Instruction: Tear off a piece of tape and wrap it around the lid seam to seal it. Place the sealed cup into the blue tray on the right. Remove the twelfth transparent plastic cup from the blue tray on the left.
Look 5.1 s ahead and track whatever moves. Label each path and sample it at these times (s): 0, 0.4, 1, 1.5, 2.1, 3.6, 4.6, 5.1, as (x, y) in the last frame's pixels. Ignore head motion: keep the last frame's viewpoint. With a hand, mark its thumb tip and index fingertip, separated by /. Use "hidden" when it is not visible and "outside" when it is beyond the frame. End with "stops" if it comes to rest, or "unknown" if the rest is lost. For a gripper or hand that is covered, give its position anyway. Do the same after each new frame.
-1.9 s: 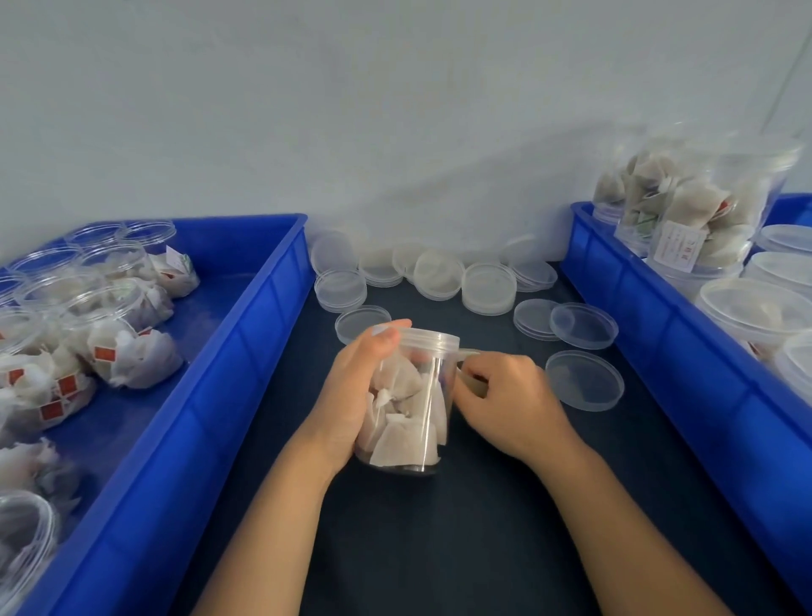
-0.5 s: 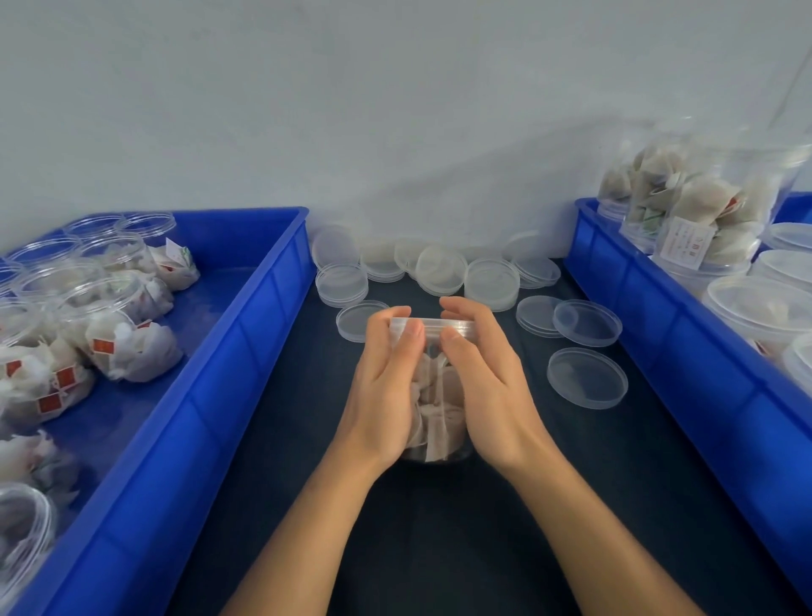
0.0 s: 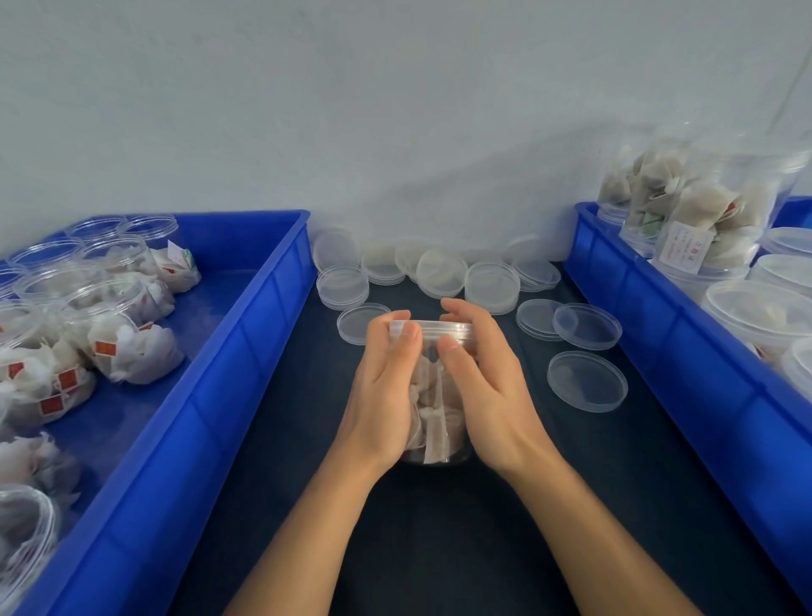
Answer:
lidded clear cup of tea bags: (434, 392) (436, 392) (437, 395) (439, 396) (439, 395) outside hidden hidden
left hand: (412, 326)/(418, 312) (410, 329)/(424, 320) (409, 331)/(429, 321) (413, 332)/(431, 319) (398, 331)/(428, 313) outside (426, 391)/(442, 383) (398, 391)/(406, 376)
right hand: (447, 338)/(440, 301) (462, 343)/(442, 305) (460, 338)/(441, 307) (462, 343)/(445, 310) (456, 339)/(447, 316) outside (421, 377)/(419, 374) (387, 377)/(393, 378)

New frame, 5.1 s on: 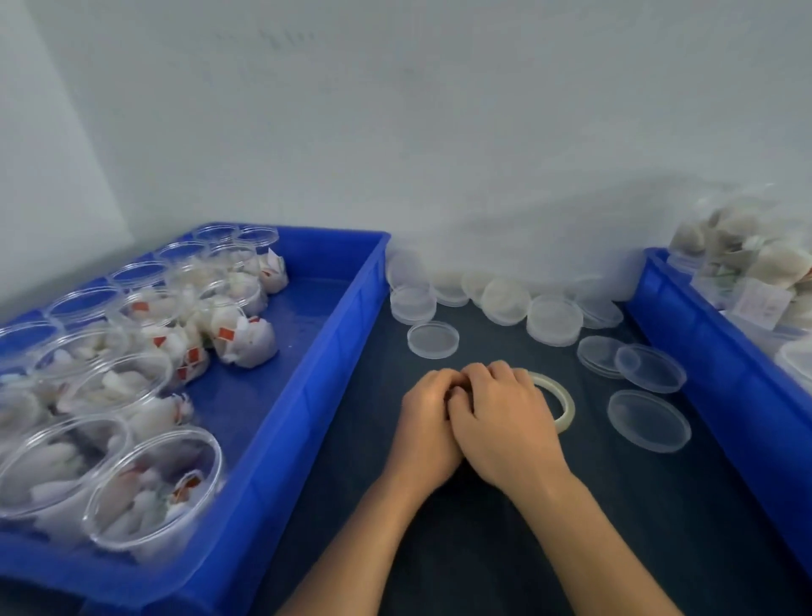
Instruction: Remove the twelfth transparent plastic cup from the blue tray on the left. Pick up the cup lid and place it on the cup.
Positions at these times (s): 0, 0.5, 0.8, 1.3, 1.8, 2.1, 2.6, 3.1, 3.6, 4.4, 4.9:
clear cup of red-tagged tea bags: (237, 324) (232, 328) (229, 331) (241, 330) (285, 240) (400, 252) (407, 347) (407, 344) (421, 348) (435, 353) (459, 374)
clear round plastic lid: (433, 339) (433, 339) (433, 339) (433, 339) (433, 339) (433, 339) (433, 339) (444, 344) (483, 316) (492, 333) (479, 345)
left hand: (468, 404)/(477, 392) (258, 294)/(272, 271) (197, 325)/(220, 292) (222, 313)/(227, 301) (265, 226)/(265, 227) (377, 257)/(393, 225) (433, 354)/(389, 303) (436, 362)/(380, 316) (449, 364)/(390, 309) (461, 376)/(409, 309) (481, 396)/(450, 321)
right hand: (462, 389)/(464, 392) (301, 302)/(270, 296) (231, 326)/(220, 290) (242, 332)/(230, 295) (300, 240)/(294, 236) (420, 250)/(412, 248) (461, 310)/(443, 292) (443, 361)/(444, 363) (463, 314)/(477, 319) (461, 330)/(474, 325) (444, 294)/(464, 323)

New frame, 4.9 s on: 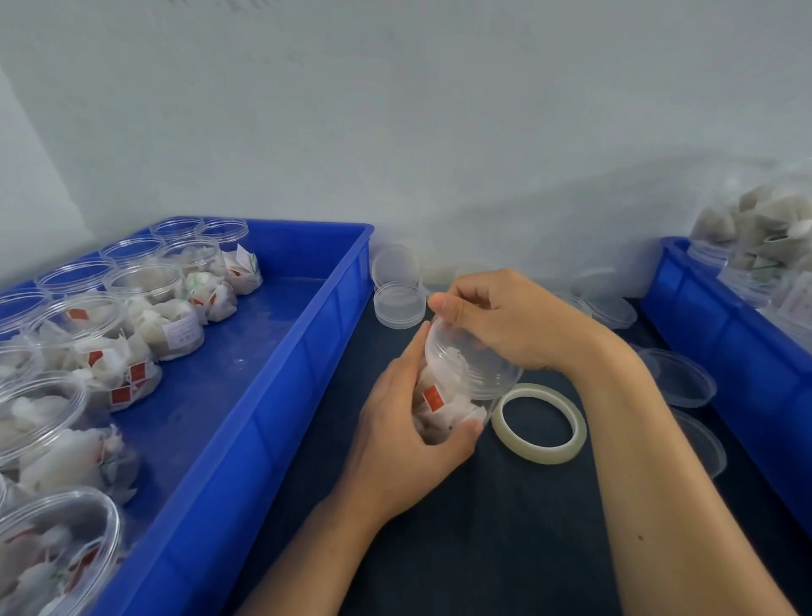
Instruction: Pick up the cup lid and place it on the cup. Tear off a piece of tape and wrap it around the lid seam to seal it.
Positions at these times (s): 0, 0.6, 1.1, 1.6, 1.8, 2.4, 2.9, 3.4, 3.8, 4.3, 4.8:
roll of clear tape: (538, 423) (538, 423) (538, 423) (538, 423) (538, 423) (538, 423) (538, 423) (538, 423) (513, 419) (521, 365) (506, 367)
clear cup of red-tagged tea bags: (450, 387) (458, 390) (439, 374) (442, 376) (432, 369) (430, 368) (435, 369) stops
clear round plastic lid: (472, 357) (471, 345) (439, 322) (446, 338) (437, 325) (433, 323) (435, 323) (431, 331) stops
left hand: (474, 418)/(437, 327) (480, 419)/(429, 321) (463, 400)/(398, 312) (465, 408)/(410, 320) (459, 397)/(396, 319) (460, 395)/(400, 318) (462, 397)/(406, 320) (460, 396)/(412, 329) (467, 395)/(413, 324) (442, 370)/(414, 322) (453, 376)/(445, 342)
right hand: (428, 295)/(454, 331) (431, 299)/(448, 318) (420, 337)/(421, 306) (415, 302)/(442, 322) (426, 341)/(422, 287) (414, 334)/(423, 289) (410, 342)/(422, 296) (405, 321)/(426, 286) (478, 420)/(516, 422) (500, 380)/(513, 384) (483, 386)/(487, 387)

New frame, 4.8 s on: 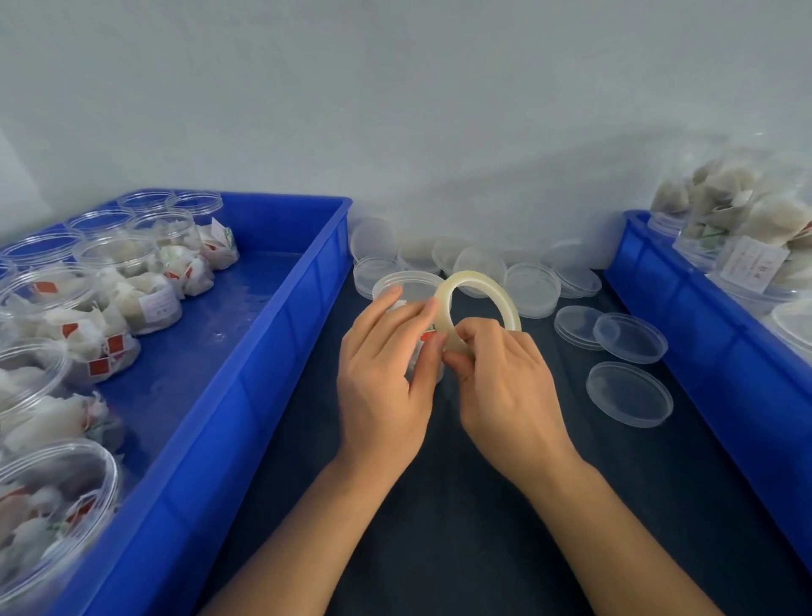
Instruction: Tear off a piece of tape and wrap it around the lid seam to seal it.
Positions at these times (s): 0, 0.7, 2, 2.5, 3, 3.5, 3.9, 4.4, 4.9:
roll of clear tape: (478, 311) (465, 307) (506, 326) (497, 328) (499, 345) (499, 339) (509, 324) (512, 320) (507, 315)
left hand: (431, 335)/(423, 304) (442, 346)/(439, 303) (444, 339)/(452, 335) (439, 335)/(468, 332) (436, 336)/(466, 323) (435, 332)/(465, 320) (445, 344)/(468, 328) (483, 359)/(480, 340) (461, 355)/(470, 357)
right hand: (459, 343)/(463, 345) (470, 327)/(463, 325) (554, 309)/(522, 339) (534, 314)/(511, 325) (537, 308)/(516, 334) (535, 301)/(532, 344) (547, 298)/(521, 304) (530, 297)/(498, 280) (474, 339)/(471, 296)

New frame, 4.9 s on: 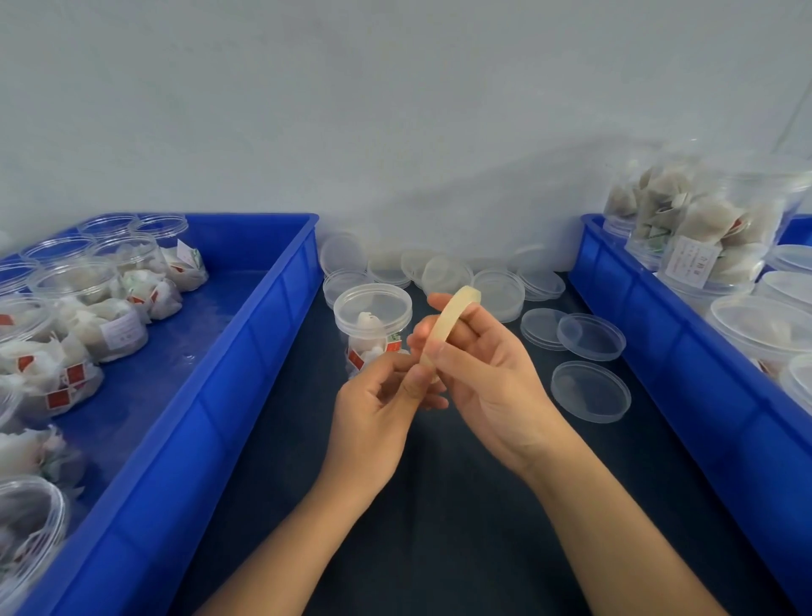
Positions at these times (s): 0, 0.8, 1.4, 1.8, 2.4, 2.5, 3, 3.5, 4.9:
roll of clear tape: (450, 325) (465, 349) (452, 349) (456, 337) (462, 358) (465, 362) (458, 375) (458, 378) (471, 382)
left hand: (421, 365)/(432, 366) (446, 376)/(442, 372) (452, 408)/(438, 376) (435, 391)/(434, 360) (415, 369)/(414, 342) (417, 367)/(416, 340) (419, 383)/(431, 373) (420, 379)/(432, 378) (428, 390)/(428, 366)
right hand: (429, 349)/(427, 307) (471, 322)/(444, 336) (469, 308)/(445, 343) (470, 327)/(454, 332) (492, 328)/(475, 353) (500, 338)/(479, 356) (487, 353)/(500, 388) (479, 355)/(501, 390) (502, 353)/(508, 388)

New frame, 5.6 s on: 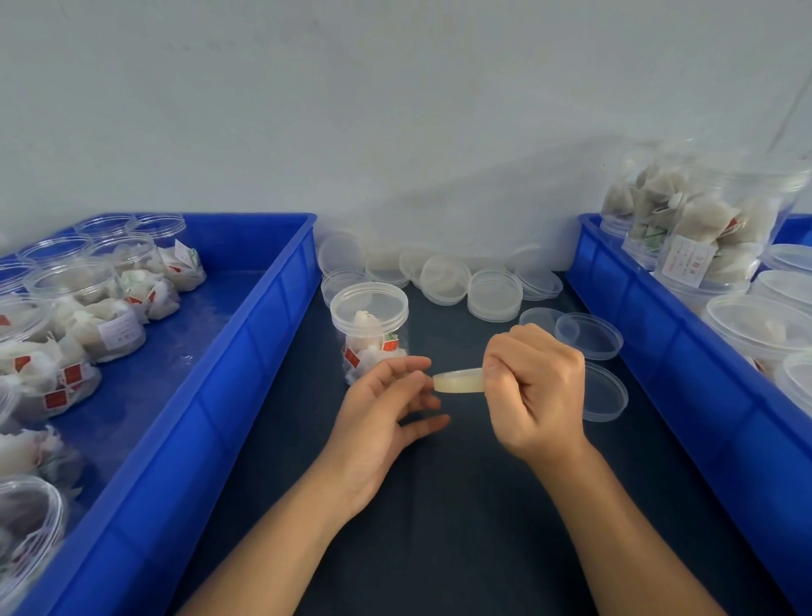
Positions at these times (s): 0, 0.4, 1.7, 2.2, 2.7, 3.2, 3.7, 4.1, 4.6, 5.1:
roll of clear tape: (469, 380) (470, 380) (476, 368) (447, 400) (460, 379) (460, 373) (469, 366) (464, 369) (469, 366) (471, 364)
clear cup of red-tagged tea bags: (372, 334) (372, 334) (372, 334) (372, 334) (372, 334) (371, 338) (392, 372) stops
clear round plastic lid: (369, 306) (369, 306) (369, 306) (369, 306) (369, 306) (370, 306) (400, 323) (389, 323) (392, 325) (398, 327)
left hand: (421, 381)/(432, 367) (430, 384)/(438, 384) (406, 371)/(419, 388) (420, 382)/(419, 382) (399, 369)/(402, 371) (406, 365)/(337, 302) (412, 373)/(374, 294) (402, 377)/(373, 306) (405, 371)/(377, 304) (423, 360)/(382, 305)
right hand: (502, 352)/(507, 384) (504, 349)/(509, 384) (509, 344)/(514, 374) (414, 392)/(396, 382) (435, 376)/(436, 390) (432, 362)/(435, 373) (436, 349)/(442, 363) (430, 352)/(432, 367) (435, 347)/(431, 367) (435, 345)/(432, 364)

